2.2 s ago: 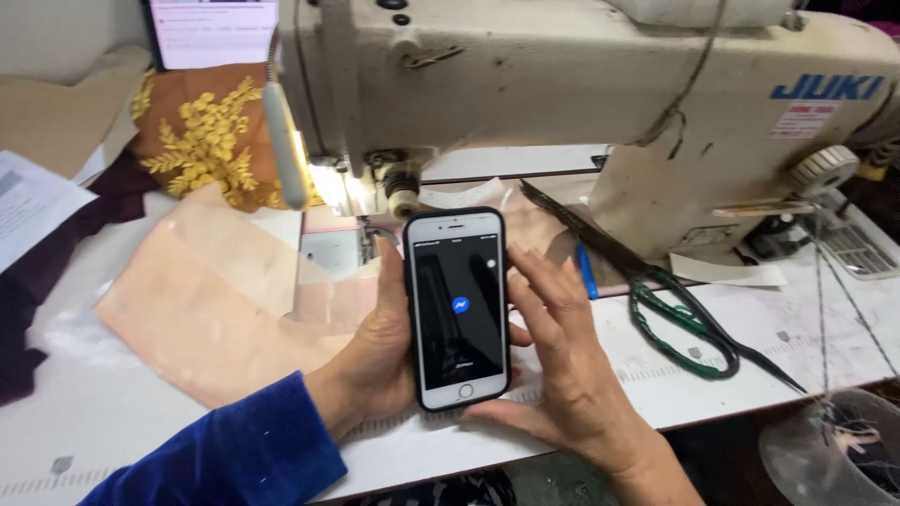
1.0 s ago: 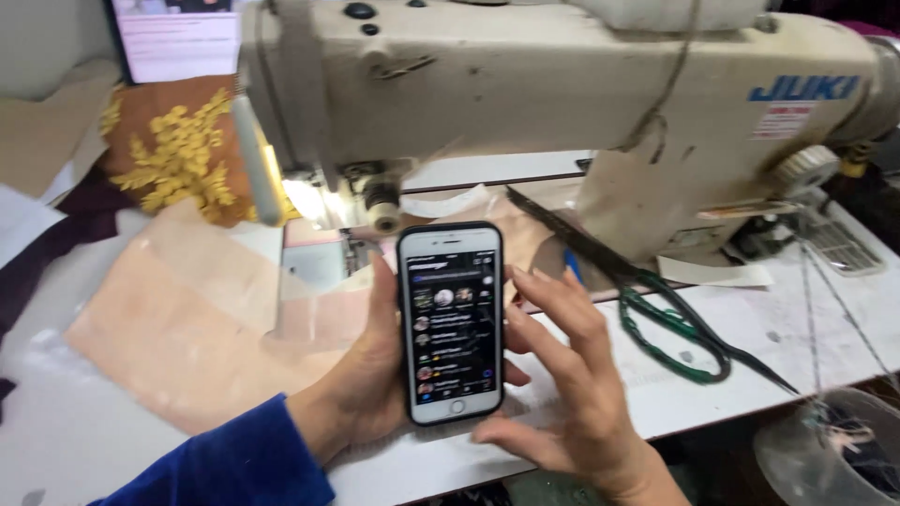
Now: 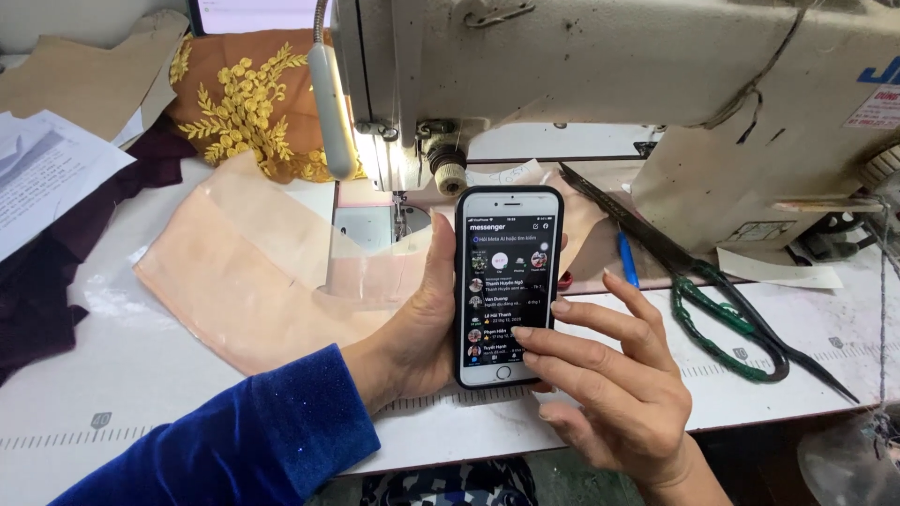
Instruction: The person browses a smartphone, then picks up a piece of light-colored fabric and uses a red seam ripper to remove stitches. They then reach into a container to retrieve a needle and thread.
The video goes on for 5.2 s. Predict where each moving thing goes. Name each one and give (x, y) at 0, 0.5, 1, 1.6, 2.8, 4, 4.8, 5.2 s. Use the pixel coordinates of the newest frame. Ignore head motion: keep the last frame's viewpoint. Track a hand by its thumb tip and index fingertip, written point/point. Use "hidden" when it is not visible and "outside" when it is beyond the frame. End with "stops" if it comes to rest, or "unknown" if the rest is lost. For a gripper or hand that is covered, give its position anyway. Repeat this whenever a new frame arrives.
right hand: (551, 420)/(531, 366) (568, 431)/(526, 378) (579, 418)/(526, 366) (591, 414)/(532, 350) (594, 391)/(549, 345) (564, 419)/(518, 355) (549, 414)/(533, 345) (495, 417)/(576, 247)

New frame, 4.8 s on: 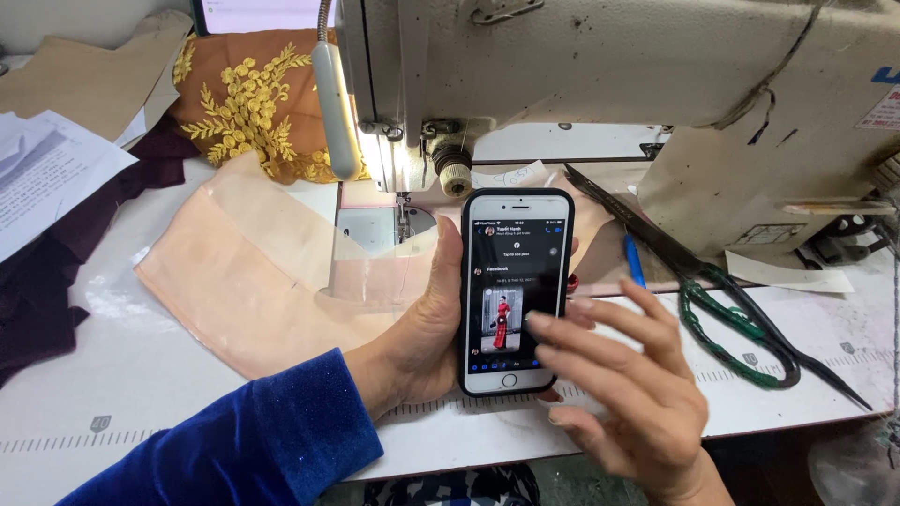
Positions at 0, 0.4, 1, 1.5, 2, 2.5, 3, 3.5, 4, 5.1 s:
left hand: (436, 223)/(573, 283) (433, 224)/(580, 272) (441, 220)/(583, 259) (441, 220)/(584, 269) (445, 214)/(571, 262) (440, 215)/(564, 258) (442, 215)/(570, 269) (438, 217)/(572, 263) stops
right hand: (557, 423)/(540, 352) (500, 424)/(584, 251) (497, 402)/(580, 251) (500, 407)/(582, 254) (498, 400)/(575, 250) (500, 403)/(574, 252) (499, 402)/(575, 253) (501, 402)/(572, 253) (500, 401)/(572, 251) (550, 390)/(568, 301)

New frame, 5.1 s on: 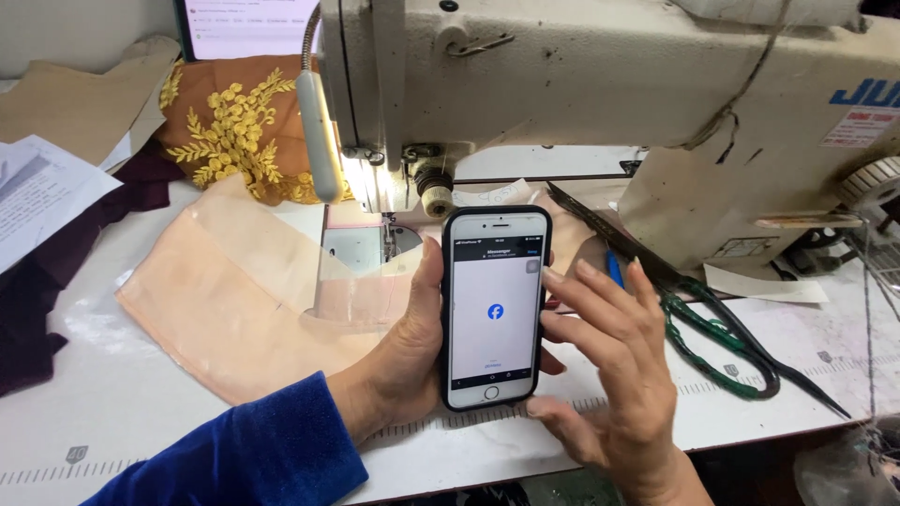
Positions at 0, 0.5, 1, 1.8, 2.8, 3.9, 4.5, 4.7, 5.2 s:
left hand: (420, 244)/(550, 279) (426, 246)/(552, 279) (421, 238)/(551, 288) (419, 238)/(555, 298) (430, 245)/(536, 266) (423, 239)/(558, 294) (422, 238)/(550, 295) (423, 238)/(550, 282) (422, 243)/(552, 298)
right hand: (532, 409)/(548, 319) (536, 412)/(542, 325) (539, 435)/(518, 356) (566, 436)/(536, 368) (515, 394)/(496, 308) (587, 382)/(553, 321) (545, 416)/(507, 344) (542, 407)/(504, 338) (568, 409)/(537, 336)

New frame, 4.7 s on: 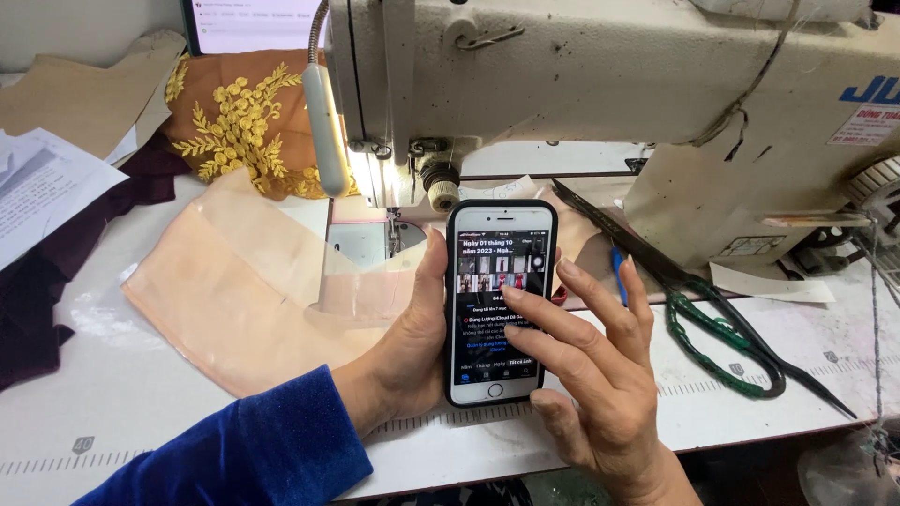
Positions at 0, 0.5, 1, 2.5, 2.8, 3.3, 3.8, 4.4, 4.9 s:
right hand: (548, 402)/(509, 333) (573, 405)/(542, 331) (578, 381)/(549, 327) (533, 396)/(499, 348) (538, 399)/(500, 349) stops

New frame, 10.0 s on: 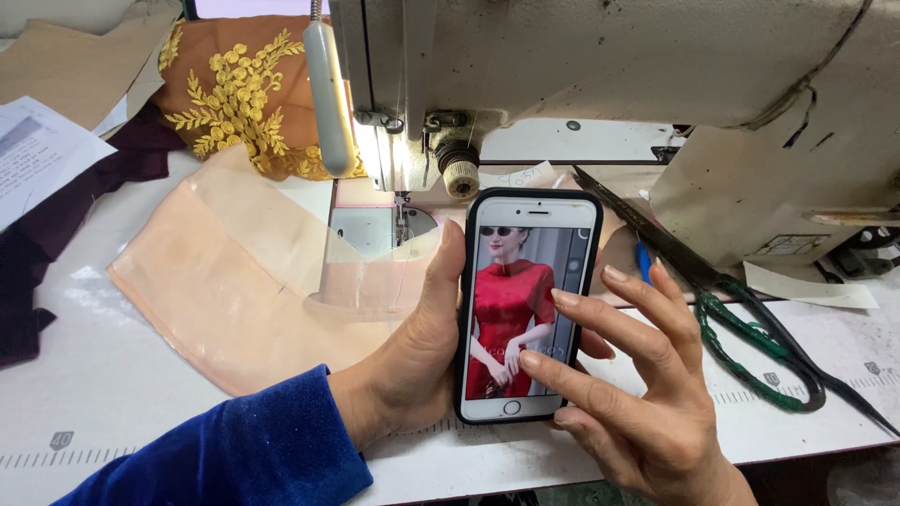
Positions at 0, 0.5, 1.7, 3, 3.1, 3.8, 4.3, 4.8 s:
white smartphone in a black case: (525, 306) (526, 307) (351, 423) (373, 420) stops
left hand: (448, 224)/(585, 269) (461, 221)/(596, 290) (223, 360)/(430, 337) (259, 359)/(438, 356) (262, 357)/(437, 351) (259, 357)/(436, 350) (262, 355)/(431, 339) (258, 353)/(426, 333)
right hand: (573, 422)/(528, 361) (681, 427)/(628, 336) (534, 405)/(514, 377) (470, 475)/(430, 422) (472, 477)/(430, 419) (468, 494)/(425, 416) (472, 491)/(425, 416) outside/(424, 438)

